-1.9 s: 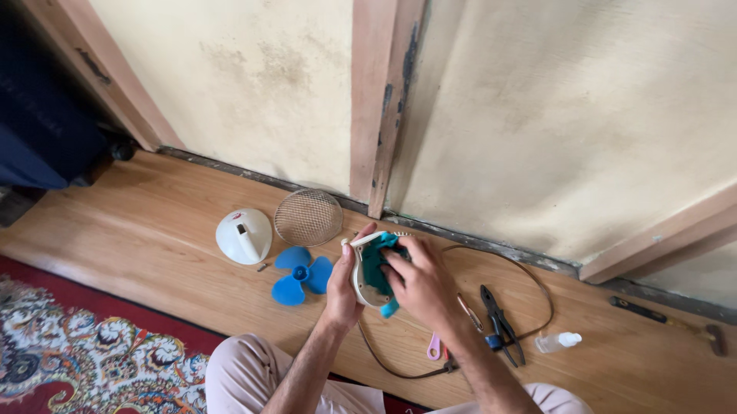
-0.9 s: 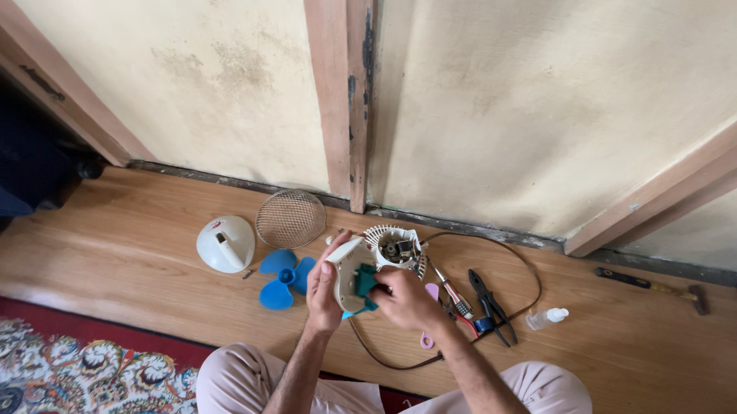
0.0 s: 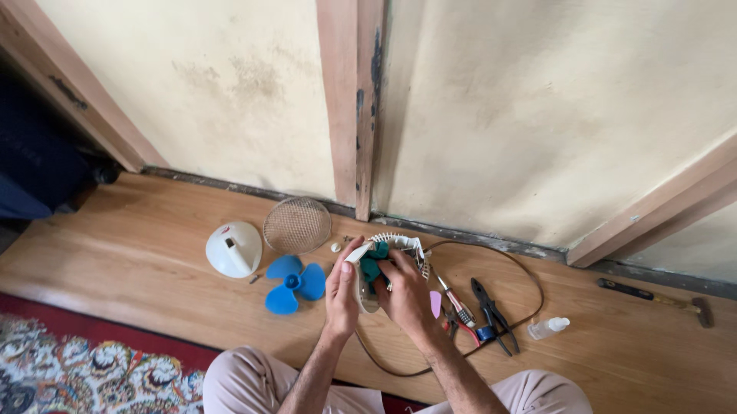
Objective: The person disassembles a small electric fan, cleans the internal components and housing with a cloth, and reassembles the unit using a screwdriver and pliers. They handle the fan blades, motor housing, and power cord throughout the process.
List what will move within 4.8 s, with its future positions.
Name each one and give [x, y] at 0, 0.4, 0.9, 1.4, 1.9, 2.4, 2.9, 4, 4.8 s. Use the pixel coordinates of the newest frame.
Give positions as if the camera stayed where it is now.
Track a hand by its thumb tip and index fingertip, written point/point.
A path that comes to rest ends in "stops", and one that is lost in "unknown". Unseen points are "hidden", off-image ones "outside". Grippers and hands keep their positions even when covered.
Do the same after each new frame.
teal cleaning cloth: [372, 262] [376, 260] [382, 260] [388, 267] [416, 260] [375, 259] [372, 254] [374, 289] [347, 299]
white plastic motor cover: [363, 276] [370, 277] [375, 281] [378, 288] [372, 282] [361, 273] [361, 278] [344, 275] [346, 272]
left hand: [345, 262]/[359, 238] [345, 251]/[371, 236] [357, 251]/[379, 237] [364, 260]/[380, 243] [338, 254]/[371, 239] [337, 252]/[370, 230] [339, 252]/[377, 236] [309, 258]/[354, 227] [318, 261]/[345, 232]
right hand: [377, 280]/[376, 264] [386, 272]/[379, 253] [388, 263]/[383, 250] [385, 261]/[384, 237] [426, 241]/[433, 231] [373, 267]/[372, 253] [366, 266]/[369, 253] [391, 279]/[386, 264] [347, 320]/[339, 308]

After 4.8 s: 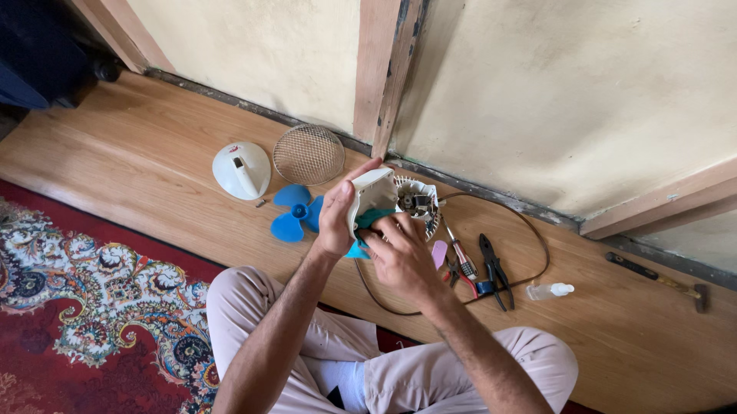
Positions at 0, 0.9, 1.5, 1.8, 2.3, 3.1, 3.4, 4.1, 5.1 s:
teal cleaning cloth: [368, 227] [375, 231] [385, 204] [379, 207] [390, 216] [390, 217] [370, 244] [381, 270] [397, 274]
white plastic motor cover: [372, 199] [368, 207] [372, 210] [366, 211] [361, 218] [371, 226] [343, 212] [352, 240] [397, 226]
left hand: [347, 182]/[376, 158] [346, 189]/[374, 166] [356, 196]/[379, 174] [349, 200]/[369, 176] [329, 203]/[362, 176] [353, 213]/[375, 189] [307, 194]/[338, 173] [317, 219]/[352, 216] [373, 208]/[399, 210]
right hand: [365, 248]/[359, 234] [380, 247]/[372, 230] [385, 220]/[385, 198] [380, 219]/[380, 203] [395, 229]/[396, 215] [390, 227]/[397, 214] [391, 241]/[394, 234] [395, 271]/[397, 259] [437, 232]/[444, 231]

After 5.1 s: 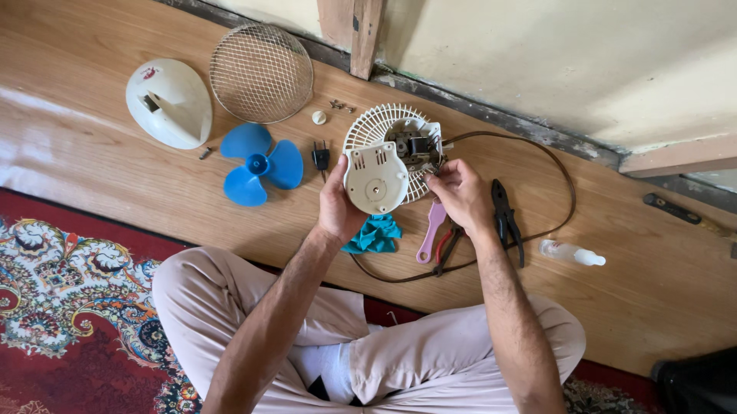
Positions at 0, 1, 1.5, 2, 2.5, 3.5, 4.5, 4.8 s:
white plastic motor cover: [375, 178] [400, 156] [407, 151] [401, 142] [404, 140] [410, 195] [419, 193] [420, 195]
small black wired switch: [431, 170] [437, 165] [434, 165] [425, 162] [455, 163] [449, 175] [438, 181] [438, 181]
left hand: [341, 159]/[378, 154] [378, 148]/[392, 136] [379, 140]/[404, 136] [387, 113]/[387, 130] [397, 119]/[391, 127] [411, 158]/[397, 171] [429, 152]/[413, 167] [435, 159]/[418, 170]
right hand: [428, 179]/[438, 175] [447, 176]/[441, 162] [431, 178]/[435, 163] [423, 176]/[436, 158] [469, 165]/[454, 159] [462, 174]/[446, 171] [440, 196]/[440, 175] [439, 198]/[440, 172]

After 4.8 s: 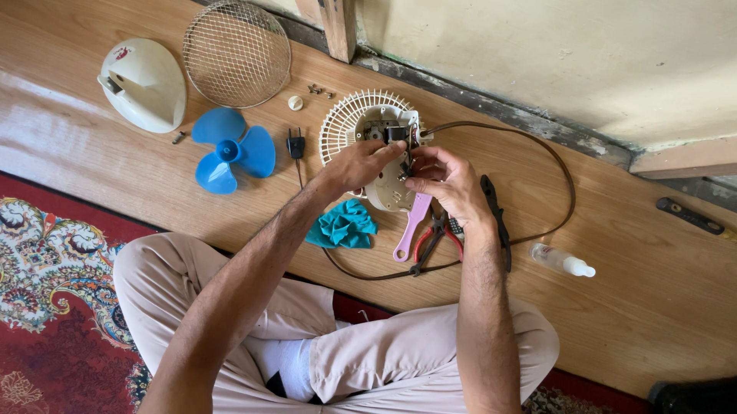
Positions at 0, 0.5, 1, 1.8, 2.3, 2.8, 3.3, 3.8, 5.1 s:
white plastic motor cover: [389, 182] [389, 178] [397, 180] [398, 178] [397, 176] [396, 176] [398, 177] [399, 177] [373, 163]
small black wired switch: [408, 168] [406, 166] [398, 165] [398, 164] [398, 160] [397, 158] [396, 155] [400, 156] [385, 162]
left hand: [401, 144]/[391, 156] [395, 133]/[390, 150] [397, 123]/[386, 160] [397, 116]/[387, 157] [394, 112]/[386, 156] [394, 108]/[382, 151] [397, 109]/[385, 147] [403, 105]/[388, 134] [386, 112]/[373, 134]
right hand: [408, 186]/[411, 158] [408, 182]/[412, 156] [406, 175]/[408, 160] [405, 180]/[405, 163] [402, 175]/[403, 162] [407, 166]/[401, 151] [404, 164]/[402, 151] [399, 168]/[401, 151] [376, 166]/[391, 158]

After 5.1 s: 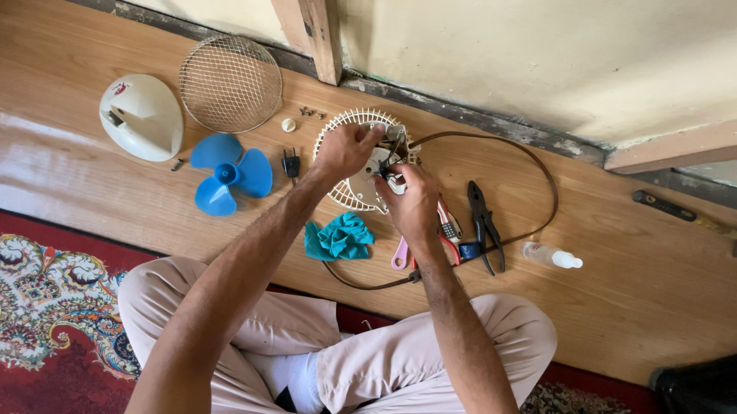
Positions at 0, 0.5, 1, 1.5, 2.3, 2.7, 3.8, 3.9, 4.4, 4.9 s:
white plastic motor cover: [372, 175] [381, 194] [379, 186] [353, 214] [309, 197] stops
small black wired switch: [385, 171] [396, 181] [396, 170] [398, 173] [361, 165] stops
small metal screw: hidden hidden hidden hidden hidden hidden [334, 116] [332, 115] [278, 124] [267, 139]
left hand: [381, 128]/[369, 149] [386, 176]/[372, 150] [377, 191]/[370, 192] [341, 207]/[335, 199] [300, 186]/[295, 175] [282, 158]/[281, 150] [280, 154]/[276, 147] [280, 154]/[277, 147] [265, 138]/[271, 130] [265, 137]/[273, 140]
right hand: [375, 177]/[389, 169] [382, 185]/[394, 178] [394, 180]/[402, 168] [396, 181]/[404, 168] [331, 145]/[333, 136] [325, 125]/[329, 120] [334, 124]/[343, 124] [332, 124]/[340, 123] [279, 127]/[283, 122] [265, 142]/[266, 136]

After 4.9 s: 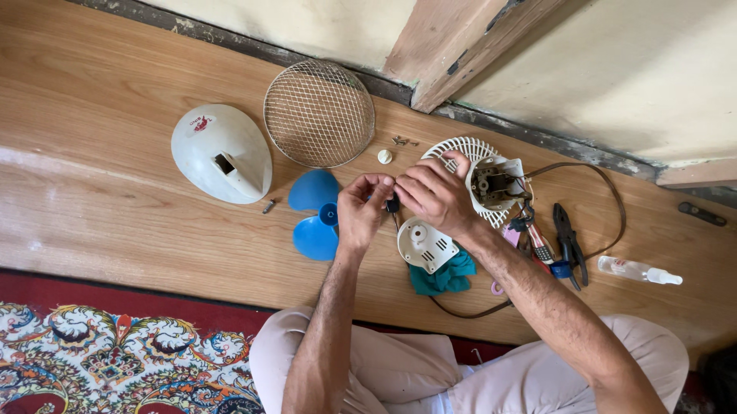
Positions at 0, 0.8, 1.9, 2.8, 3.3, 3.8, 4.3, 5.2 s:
small black wired switch: [526, 214] [526, 214] [549, 215] [548, 200] [551, 205] [535, 206] [538, 208] [538, 199]
small metal screw: [394, 183] [452, 212] [537, 204] [531, 187] [534, 190] [537, 192] [532, 192] hidden
left hand: [390, 180]/[391, 181] [433, 212]/[431, 211] [529, 223]/[508, 205] [521, 204]/[507, 185] [520, 207]/[514, 188] [505, 204]/[506, 193] [507, 207]/[503, 197] [507, 204]/[498, 185]
right hand: [396, 187]/[402, 181] [458, 217]/[464, 211] [543, 208]/[539, 200] [538, 192]/[535, 184] [538, 197]/[534, 188] [546, 194]/[540, 185] [542, 197]/[535, 189] [541, 183]/[532, 176]

